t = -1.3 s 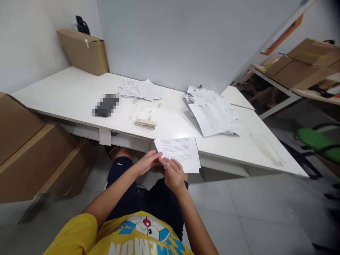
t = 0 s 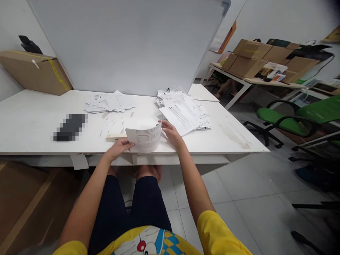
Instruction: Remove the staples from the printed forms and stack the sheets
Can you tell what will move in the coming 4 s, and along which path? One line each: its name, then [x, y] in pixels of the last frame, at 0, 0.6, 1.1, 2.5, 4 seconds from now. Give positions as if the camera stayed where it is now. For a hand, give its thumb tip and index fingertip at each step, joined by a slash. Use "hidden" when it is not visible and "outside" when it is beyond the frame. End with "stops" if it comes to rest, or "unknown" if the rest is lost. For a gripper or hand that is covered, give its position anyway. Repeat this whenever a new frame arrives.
printed sheets with paragraphs of text: [144, 138] [152, 130] [154, 135] [158, 147] [156, 152]
left hand: [135, 143]/[138, 140] [138, 141]/[138, 139] [138, 142]/[139, 141] [123, 140]/[125, 133] [127, 140]/[130, 130]
right hand: [161, 129]/[159, 122] [168, 135]/[168, 129] [169, 118]/[179, 113] [172, 152]/[171, 146] [168, 157]/[168, 151]

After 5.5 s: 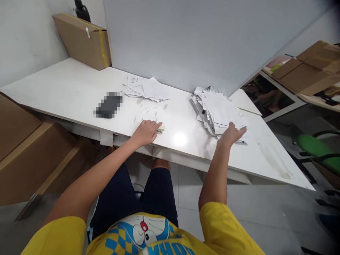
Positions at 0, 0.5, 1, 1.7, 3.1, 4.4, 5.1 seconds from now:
large printed form with black marks: hidden hidden [146, 86] [200, 122] [197, 150] [227, 125] [223, 117]
cream stapler: [155, 129] [156, 126] [153, 130] [143, 123] [149, 123] [150, 124] [150, 126]
left hand: [156, 131]/[161, 123] [154, 131]/[159, 124] [153, 133]/[158, 127] [171, 125]/[162, 108] [151, 123]/[154, 117] [153, 127]/[158, 121] [153, 126]/[158, 120]
right hand: [229, 120]/[230, 119] [152, 109]/[152, 103] [148, 98]/[145, 99] [204, 132]/[209, 127] [207, 161]/[206, 156] [223, 147]/[227, 148] [207, 132]/[216, 130]

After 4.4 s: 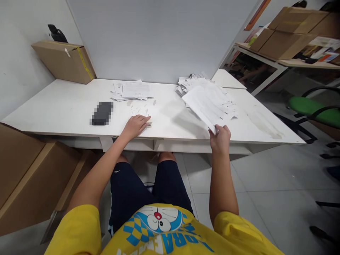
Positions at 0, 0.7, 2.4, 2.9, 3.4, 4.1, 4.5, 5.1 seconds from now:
large printed form with black marks: [207, 105] [204, 99] [206, 96] stops
printed form with two-column table: hidden hidden hidden [181, 132] [178, 126] [178, 124] [180, 112] [174, 142]
left hand: [147, 124]/[150, 118] [147, 123]/[150, 117] [144, 122]/[145, 123] [171, 144]/[169, 137] [167, 131]/[165, 131] [166, 130]/[162, 129] [164, 118]/[159, 111] [155, 143]/[149, 135]
right hand: [213, 126]/[217, 126] [197, 117]/[205, 113] unknown

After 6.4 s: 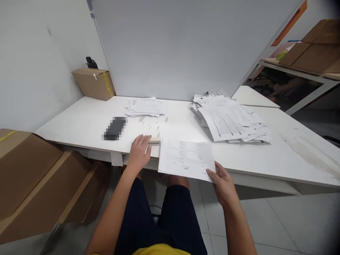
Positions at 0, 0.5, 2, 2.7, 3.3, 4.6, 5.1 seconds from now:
printed form with two-column table: [186, 159] [184, 159] [226, 118] [224, 114] stops
right hand: [207, 167]/[209, 160] [203, 165]/[204, 158] [236, 134]/[241, 130] [174, 124]/[176, 118] [164, 114]/[163, 117] [157, 116]/[159, 112] [157, 115]/[158, 112]

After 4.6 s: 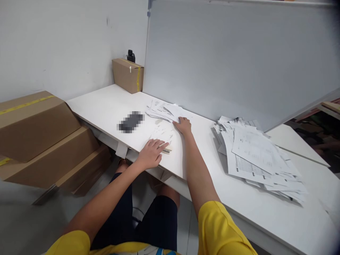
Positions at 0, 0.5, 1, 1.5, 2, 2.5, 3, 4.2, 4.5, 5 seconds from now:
faintly printed white sheets: [173, 112] [173, 112] [173, 111] [173, 111] [172, 111] [172, 111] [173, 112] [179, 185] [178, 176] [208, 157]
cream stapler: [163, 149] [164, 148] [163, 149] [163, 148] [163, 148] [163, 148] [162, 148] [159, 141] stops
left hand: [161, 154]/[169, 143] [161, 153]/[168, 144] [161, 153]/[168, 143] [161, 153]/[168, 143] [161, 153]/[168, 143] [161, 153]/[168, 143] [161, 153]/[168, 143] [166, 178]/[166, 174] [165, 175]/[163, 171] [186, 149]/[187, 140]
right hand: [174, 122]/[178, 118] [175, 120]/[177, 118] [177, 119]/[177, 118] [176, 121]/[177, 118] [178, 120]/[177, 118] [176, 119]/[178, 118] [184, 117]/[182, 118] [194, 217]/[181, 204] [210, 204]/[219, 191] [230, 174]/[230, 167]

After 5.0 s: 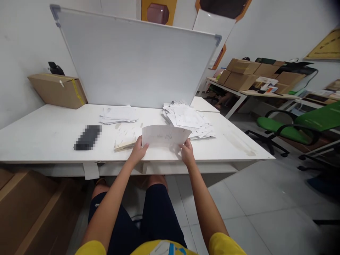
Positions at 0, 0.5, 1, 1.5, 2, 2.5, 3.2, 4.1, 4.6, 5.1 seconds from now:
faintly printed white sheets: [165, 138] [164, 138] [157, 160] [155, 161] [155, 161] [155, 161] [187, 117] [186, 121] stops
white printed sheets: hidden hidden hidden hidden hidden hidden [120, 114] [120, 118] [123, 120] [144, 134]
cream stapler: [125, 146] [125, 146] [129, 144] [130, 146] [130, 146] [129, 148] [129, 147] [131, 152] [130, 150] [129, 149]
left hand: [148, 141]/[147, 134] [147, 142]/[147, 135] [133, 146]/[133, 141] [132, 145]/[135, 142] [131, 145]/[136, 142] [131, 148]/[134, 142] [130, 148]/[132, 142] [135, 151]/[133, 145] stops
right hand: [181, 142]/[180, 138] [177, 144]/[176, 143] [173, 164]/[172, 157] [172, 163]/[171, 156] [171, 162]/[170, 156] [172, 162]/[169, 156] [187, 125]/[199, 121] [136, 126]/[133, 122] [142, 121]/[139, 122] [172, 137]/[169, 137]

